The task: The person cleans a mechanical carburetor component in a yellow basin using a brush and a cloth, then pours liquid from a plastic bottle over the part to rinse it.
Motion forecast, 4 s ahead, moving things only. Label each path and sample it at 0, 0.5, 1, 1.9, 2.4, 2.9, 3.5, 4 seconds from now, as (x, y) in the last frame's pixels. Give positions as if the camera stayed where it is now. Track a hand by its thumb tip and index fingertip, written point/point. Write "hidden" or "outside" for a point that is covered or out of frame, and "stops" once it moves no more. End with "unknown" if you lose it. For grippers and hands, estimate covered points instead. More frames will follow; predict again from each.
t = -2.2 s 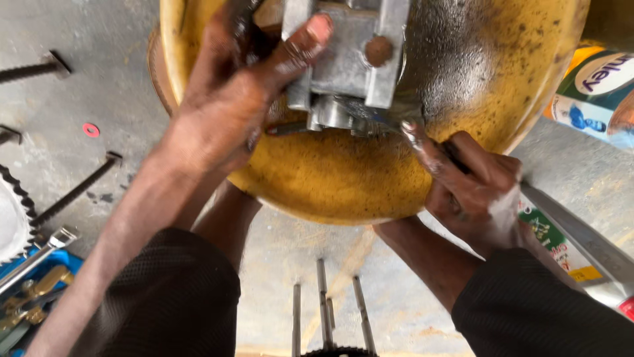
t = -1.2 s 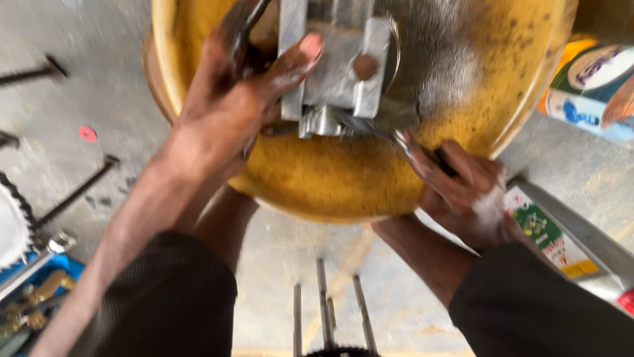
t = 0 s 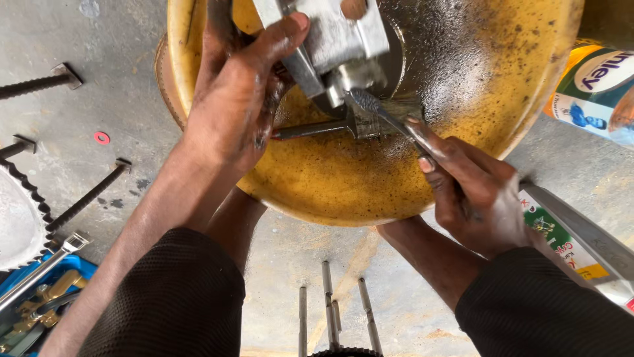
silver metal carburetor body: (327, 40) (308, 24) (306, 24) (317, 22) (313, 19) (316, 30) (306, 30) (301, 35)
dark blue toothbrush: (404, 129) (378, 102) (369, 120) (381, 110) (369, 121) (394, 121) (383, 109) (379, 107)
left hand: (293, 44)/outside (282, 33)/outside (280, 38)/outside (291, 32)/outside (281, 21)/outside (280, 41)/outside (280, 44)/outside (280, 51)/(236, 5)
right hand: (433, 161)/(420, 134) (398, 140)/(385, 95) (387, 157)/(376, 127) (393, 138)/(388, 103) (395, 138)/(385, 106) (427, 152)/(405, 122) (399, 138)/(382, 112) (385, 135)/(383, 109)

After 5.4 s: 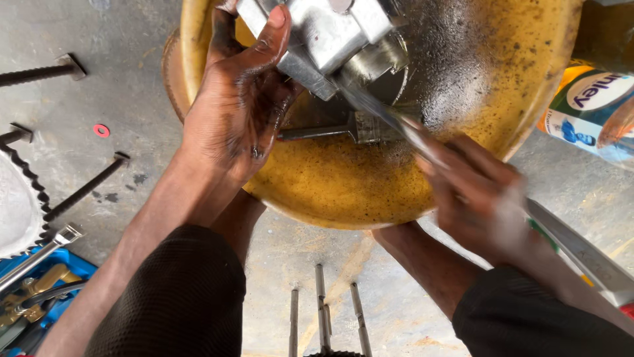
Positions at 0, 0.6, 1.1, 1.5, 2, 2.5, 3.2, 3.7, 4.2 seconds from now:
silver metal carburetor body: (322, 37) (310, 39) (331, 79) (335, 66) (341, 57) (323, 44) (327, 36) stops
dark blue toothbrush: (404, 129) (383, 104) (392, 125) (404, 125) (388, 113) (386, 124) (367, 123) (403, 155) (373, 124)
left hand: (265, 53)/outside (278, 44)/outside (326, 72)/(298, 16) (329, 66)/outside (322, 68)/(291, 6) (295, 45)/(272, 11) (286, 33)/(286, 6) (285, 42)/(277, 6) (291, 43)/outside
right hand: (430, 165)/(411, 138) (403, 135)/(383, 113) (419, 147)/(378, 123) (437, 145)/(416, 119) (430, 147)/(421, 134) (411, 167)/(404, 134) (379, 161)/(382, 120) (411, 182)/(409, 186) (389, 169)/(390, 149)

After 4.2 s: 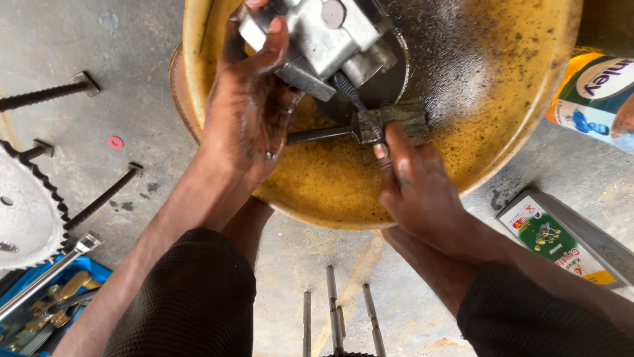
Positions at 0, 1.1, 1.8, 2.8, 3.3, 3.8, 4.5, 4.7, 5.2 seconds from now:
silver metal carburetor body: (321, 42) (311, 61) (315, 57) (305, 85) (311, 92) (322, 92) (319, 92) (314, 74) (317, 73)
dark blue toothbrush: (371, 124) (428, 94) (414, 88) (405, 129) (405, 158) (395, 121) (395, 133) (425, 144) (446, 110)
left hand: (280, 49)/(252, 6) (253, 42)/(275, 16) (273, 40)/(281, 0) (278, 46)/(288, 28) (300, 45)/(300, 40) (307, 50)/(313, 50) (305, 40)/(312, 38) (291, 41)/(307, 35) (303, 57)/(323, 27)
right hand: (389, 169)/(390, 148) (449, 109)/(453, 119) (445, 139)/(417, 95) (430, 155)/(407, 136) (423, 171)/(407, 149) (429, 165)/(407, 145) (427, 167)/(406, 140) (445, 167)/(427, 147) (472, 150)/(457, 123)

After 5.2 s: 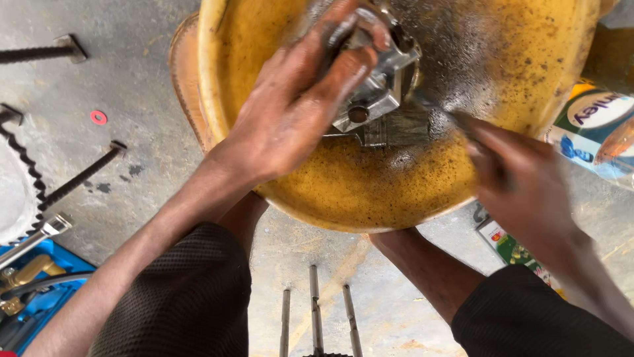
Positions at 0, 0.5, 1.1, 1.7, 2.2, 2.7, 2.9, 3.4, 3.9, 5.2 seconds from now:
silver metal carburetor body: (365, 71) (354, 80) (359, 110) (386, 117) (379, 99) (356, 130) (350, 139) (339, 152) (319, 150) (334, 147)
dark blue toothbrush: (461, 124) (435, 139) (444, 153) (425, 174) (479, 156) (486, 151) (455, 133) (427, 138) (487, 143) (435, 185)
left hand: (360, 54)/(374, 27) (377, 120)/(390, 86) (360, 109)/(365, 61) (377, 114)/(393, 58) (351, 62)/(378, 21) (397, 80)/(393, 67) (396, 92)/(381, 84) (379, 121)/(373, 103) (341, 103)/(344, 99) (358, 122)/(370, 101)
right hand: (482, 165)/(469, 138) (465, 172)/(423, 140) (497, 193)/(465, 162) (445, 204)/(428, 177) (496, 176)/(487, 162) (525, 183)/(489, 141) (521, 179)/(475, 131) (459, 156)/(425, 148) (509, 162)/(494, 146) (475, 191)/(453, 171)

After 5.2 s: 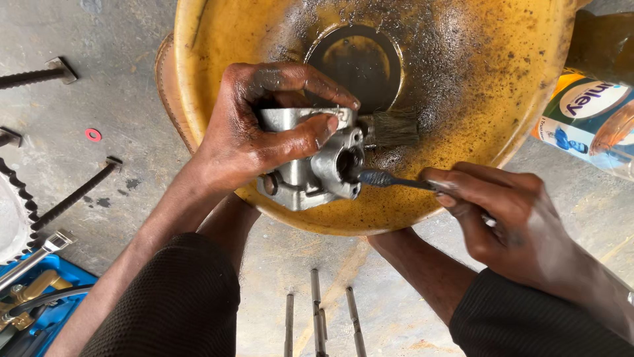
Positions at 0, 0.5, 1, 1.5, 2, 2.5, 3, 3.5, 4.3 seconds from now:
silver metal carburetor body: (309, 157) (306, 161) (304, 167) (314, 164) (288, 142) (303, 160) (322, 137) (299, 118) (283, 103)
dark blue toothbrush: (421, 184) (429, 191) (409, 174) (431, 145) (348, 110) (450, 151) (404, 141) (376, 124) (394, 107)
left hand: (330, 130)/(341, 108) (316, 129)/(332, 125) (314, 121)/(332, 122) (311, 121)/(332, 117) (255, 88)/(286, 79) (325, 136)/(324, 103) (320, 90)/(313, 65) (246, 54)/(220, 32) (215, 54)/(214, 36)
right hand: (462, 188)/(438, 170) (455, 208)/(433, 188) (461, 196)/(428, 163) (464, 171)/(440, 135) (376, 142)/(345, 99) (462, 183)/(457, 141) (430, 173)/(407, 114) (406, 153)/(383, 102) (414, 163)/(408, 122)

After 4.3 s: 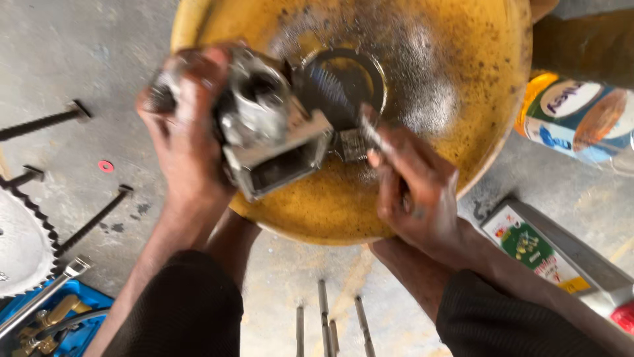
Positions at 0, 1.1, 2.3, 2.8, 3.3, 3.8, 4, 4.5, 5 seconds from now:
silver metal carburetor body: (263, 124) (327, 90) (326, 102) (328, 112) (329, 113) (327, 128) (325, 123) (337, 115) (333, 114)
dark blue toothbrush: (365, 121) (366, 134) (346, 130) (356, 124) (355, 102) (350, 139) (353, 112) (390, 137) (382, 137)
left hand: (199, 88)/(201, 72) (307, 128)/(261, 40) (292, 140)/(299, 57) (290, 141)/(297, 74) (284, 146)/(293, 74) (288, 148)/(302, 72) (299, 151)/(304, 73) (294, 151)/(303, 85) (292, 142)/(298, 78)
right hand: (390, 171)/(375, 134) (406, 167)/(383, 134) (384, 161)/(364, 130) (376, 161)/(353, 124) (365, 139)/(358, 109) (365, 152)/(354, 113) (362, 142)/(353, 108) (406, 160)/(383, 122) (409, 158)/(388, 115)

